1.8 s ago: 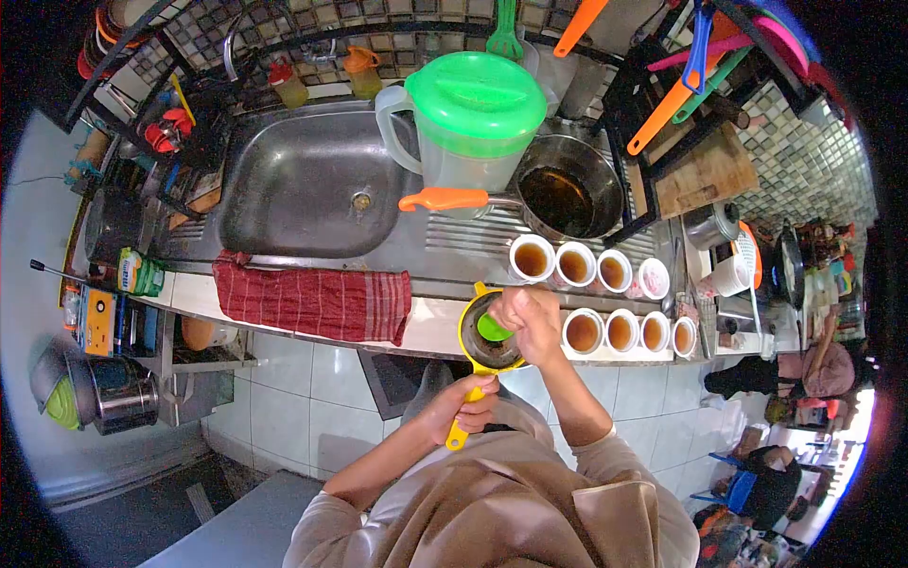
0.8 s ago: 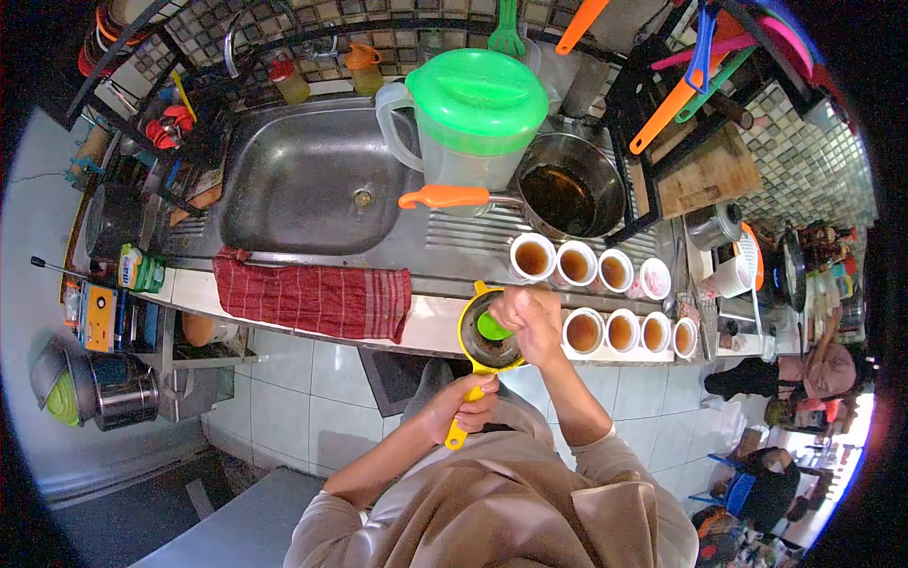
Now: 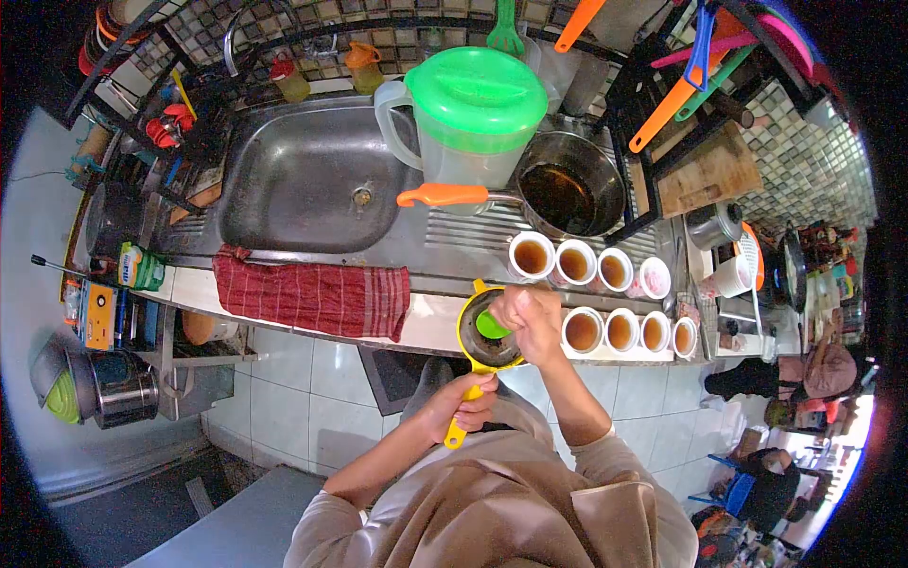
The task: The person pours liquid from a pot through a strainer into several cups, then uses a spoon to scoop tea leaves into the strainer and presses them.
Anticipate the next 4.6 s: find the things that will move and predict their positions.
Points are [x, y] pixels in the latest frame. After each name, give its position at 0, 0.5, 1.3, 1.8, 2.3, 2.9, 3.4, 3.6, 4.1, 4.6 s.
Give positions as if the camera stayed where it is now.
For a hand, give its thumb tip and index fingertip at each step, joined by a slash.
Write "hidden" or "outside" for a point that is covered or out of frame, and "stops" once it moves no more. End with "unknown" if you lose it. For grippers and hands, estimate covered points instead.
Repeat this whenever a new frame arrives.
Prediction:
small green plastic ladle: [494, 324] [519, 311] [511, 314] [512, 328] [506, 326] [496, 326] [478, 326] [481, 327] [497, 327] [497, 342]
right hand: [523, 291]/[525, 325] [568, 393]/[559, 385] [481, 421]/[488, 411] [508, 428]/[490, 419] [507, 420]/[502, 412] [547, 297]/[550, 336] [499, 303]/[520, 328] [507, 298]/[524, 327] [568, 321]/[555, 349] [537, 357]/[527, 372]

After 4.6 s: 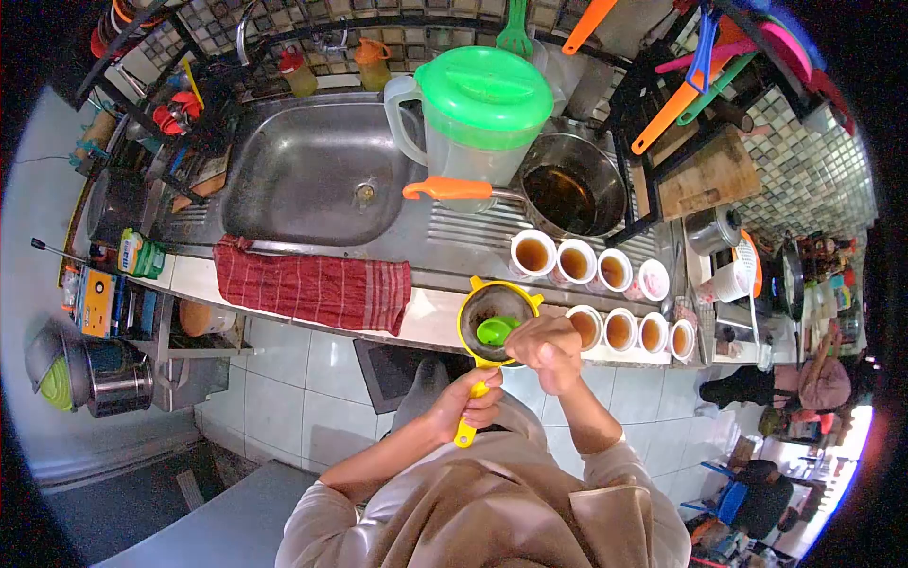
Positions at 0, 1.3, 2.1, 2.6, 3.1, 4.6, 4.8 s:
yellow mesh strainer: [491, 345] [487, 345] [490, 346] [492, 345] [494, 343] [500, 350] [514, 347]
small green plastic ladle: [499, 332] [487, 319] [495, 320] [547, 305] [573, 299] [604, 213] [596, 219]
left hand: [494, 368]/[485, 388] [492, 366]/[485, 386] [493, 368]/[485, 387] [493, 367]/[486, 387] [496, 369]/[487, 390] [501, 386]/[494, 406] [521, 390]/[516, 410]
right hand: [539, 348]/[528, 364] [517, 265]/[505, 304] [539, 262]/[523, 299] [667, 310]/[637, 328] [691, 304]/[673, 311] [612, 194]/[631, 193] [612, 204]/[623, 202]

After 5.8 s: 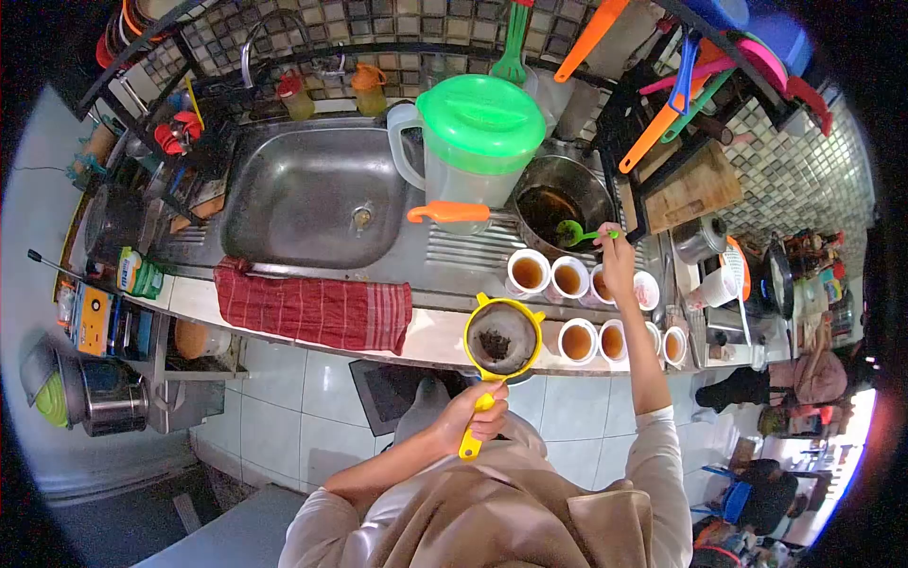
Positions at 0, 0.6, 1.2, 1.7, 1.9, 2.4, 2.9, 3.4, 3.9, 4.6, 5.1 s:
small green plastic ladle: [582, 236] [576, 222] [578, 220] [575, 220] [570, 219] [572, 220] [570, 223] [568, 219] [571, 219] stops
right hand: [607, 230]/[602, 230] [600, 219]/[596, 216] [604, 215]/[600, 214] [605, 214]/[600, 213] [608, 211]/[600, 210] [611, 214]/[602, 214] [602, 217]/[596, 217] [606, 215]/[598, 215] [614, 214]/[606, 213] [604, 220]/[600, 218] [616, 217]/[608, 215]

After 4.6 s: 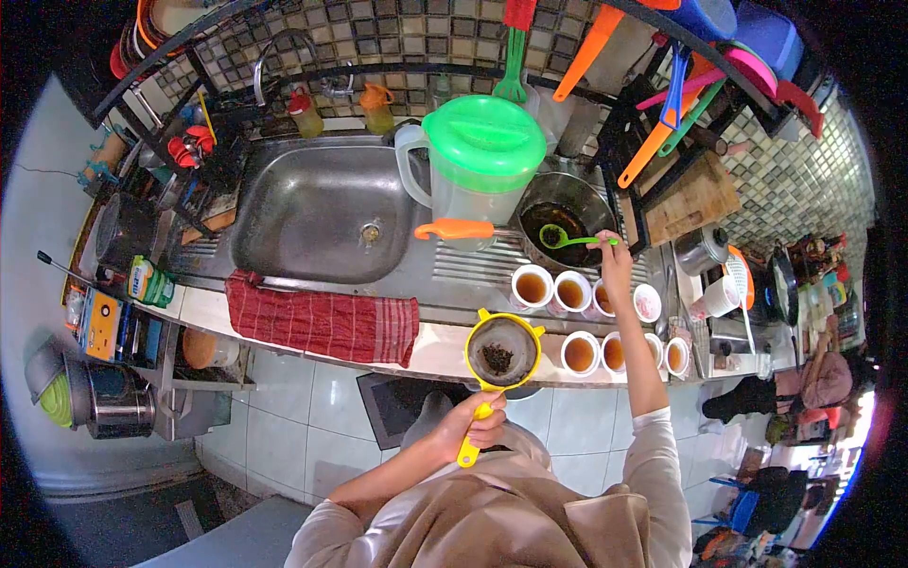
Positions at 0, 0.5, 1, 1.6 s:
right hand: [605, 235]/[601, 233] [616, 231]/[609, 229] [624, 233]/[615, 231] [637, 235]/[629, 233]

